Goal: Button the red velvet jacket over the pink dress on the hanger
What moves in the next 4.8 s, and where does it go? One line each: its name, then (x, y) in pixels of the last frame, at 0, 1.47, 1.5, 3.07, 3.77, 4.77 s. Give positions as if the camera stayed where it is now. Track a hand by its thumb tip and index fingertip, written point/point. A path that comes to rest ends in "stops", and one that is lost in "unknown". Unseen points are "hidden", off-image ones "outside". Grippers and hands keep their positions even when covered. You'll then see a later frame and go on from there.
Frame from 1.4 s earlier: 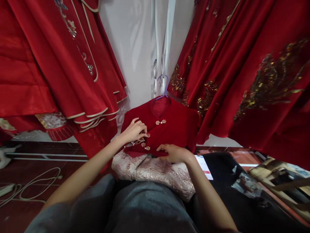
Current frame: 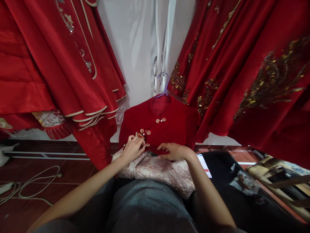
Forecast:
red velvet jacket: (161, 128) (162, 129) (162, 128) (189, 149) stops
pink brocade dress: (154, 170) (154, 170) (154, 170) (157, 156) stops
left hand: (146, 146)/(144, 146) (161, 119)/(162, 118) (161, 120)/(161, 119) (138, 103)/(135, 112) (137, 107)/(138, 107) (163, 133)/(163, 134)
right hand: (160, 158)/(158, 150) (162, 137)/(162, 135) (162, 131)/(162, 130) (192, 113)/(194, 119) (200, 115)/(197, 113) (203, 115)/(202, 117)

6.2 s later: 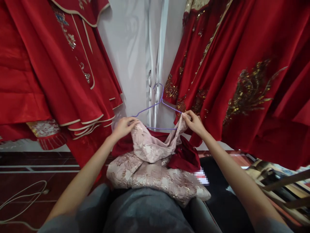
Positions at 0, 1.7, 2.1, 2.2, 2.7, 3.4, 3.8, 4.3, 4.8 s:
red velvet jacket: (183, 155) (125, 136) (153, 123) (154, 122) (156, 120) (158, 119) (159, 120) (159, 134) (159, 136)
pink brocade dress: (154, 164) (153, 162) (153, 163) (156, 176) stops
left hand: (139, 122)/(139, 122) (129, 108)/(128, 107) (125, 113)/(123, 116) (129, 122)/(128, 123) (133, 118)/(133, 118) (119, 106)/(115, 109) (132, 123)/(130, 126) (162, 142)/(158, 144) (154, 132)/(154, 131)
right hand: (184, 114)/(184, 116) (183, 115)/(184, 118) (180, 108)/(180, 120) (175, 108)/(175, 123) (174, 110)/(176, 118) (205, 115)/(201, 111) (186, 125)/(189, 122) (163, 137)/(166, 132) (162, 134)/(162, 130)

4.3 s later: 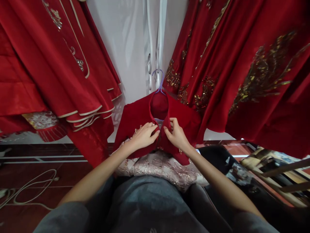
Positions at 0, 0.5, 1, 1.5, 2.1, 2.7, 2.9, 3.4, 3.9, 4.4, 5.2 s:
left hand: (162, 133)/(158, 135) (154, 123)/(153, 122) (157, 123)/(156, 119) (158, 120)/(156, 121) (160, 122)/(158, 120) (158, 122)/(158, 120) (158, 122)/(158, 119) (158, 122)/(161, 119) (158, 121)/(161, 119) (159, 120)/(162, 119) (145, 129)/(146, 127)
right hand: (163, 128)/(166, 123) (163, 125)/(162, 121) (161, 119)/(161, 117) (163, 122)/(162, 120) (162, 120)/(161, 118) (160, 120)/(160, 117) (161, 120)/(161, 118) (161, 121)/(162, 118) (162, 121)/(161, 118) (161, 120)/(162, 117) (165, 137)/(166, 135)

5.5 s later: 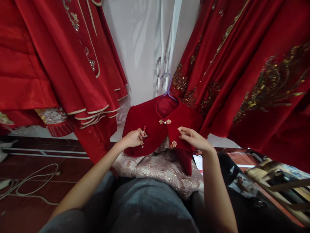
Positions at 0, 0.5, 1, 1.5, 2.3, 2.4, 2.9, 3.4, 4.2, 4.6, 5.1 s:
left hand: (142, 143)/(143, 138) (145, 132)/(142, 130) (145, 128)/(144, 127) (147, 130)/(146, 129) (148, 131)/(146, 129) (148, 131)/(146, 129) (147, 131)/(146, 129) (140, 149)/(143, 145) (141, 149)/(143, 147) (143, 147)/(143, 145) (141, 145)/(143, 146)
right hand: (177, 137)/(176, 135) (162, 136)/(165, 132) (157, 141)/(156, 138) (155, 143)/(154, 139) (148, 131)/(147, 127) (148, 130)/(147, 127) (149, 129)/(147, 127) (157, 139)/(154, 139) (148, 152)/(147, 149) (147, 143)/(146, 142) (148, 143)/(146, 143)

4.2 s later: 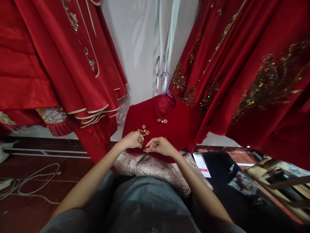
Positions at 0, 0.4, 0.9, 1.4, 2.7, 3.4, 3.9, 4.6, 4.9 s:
left hand: (141, 148)/(143, 145) (143, 145)/(143, 144) (141, 144)/(142, 145) (139, 143)/(141, 138) (143, 146)/(143, 144) (144, 146)/(143, 144) (144, 147)/(143, 145) (143, 144)/(143, 143) (145, 144)/(144, 138)
right hand: (148, 151)/(147, 148) (147, 142)/(146, 141) (147, 142)/(146, 142) (149, 149)/(150, 141) (147, 146)/(149, 145) (148, 146)/(148, 144) (146, 146)/(147, 145) (147, 145)/(147, 144) (147, 148)/(147, 146)

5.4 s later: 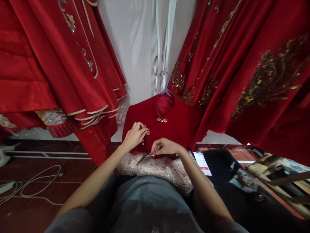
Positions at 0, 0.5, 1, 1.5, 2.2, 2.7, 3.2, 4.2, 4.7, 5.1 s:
red velvet jacket: (163, 128) (162, 128) (163, 128) (162, 128) (163, 130) (162, 129) (166, 113) (162, 128) stops
pink brocade dress: (156, 168) (156, 168) (156, 168) (156, 168) (156, 168) (156, 168) (156, 168) (159, 153) (158, 156) (159, 156)
left hand: (146, 132)/(148, 130) (145, 131)/(146, 130) (146, 131)/(146, 131) (146, 129)/(146, 129) (165, 122)/(165, 121) (163, 118)/(161, 118) (140, 110)/(143, 109) (138, 108)/(139, 107) (139, 123)/(141, 123) (156, 128)/(155, 130)
right hand: (154, 155)/(152, 153) (153, 154)/(152, 152) (153, 153)/(152, 152) (155, 155)/(153, 153) (168, 145)/(165, 142) (169, 116)/(168, 116) (177, 110)/(188, 106) (196, 110)/(194, 110) (191, 129)/(189, 131) (192, 110)/(190, 111)

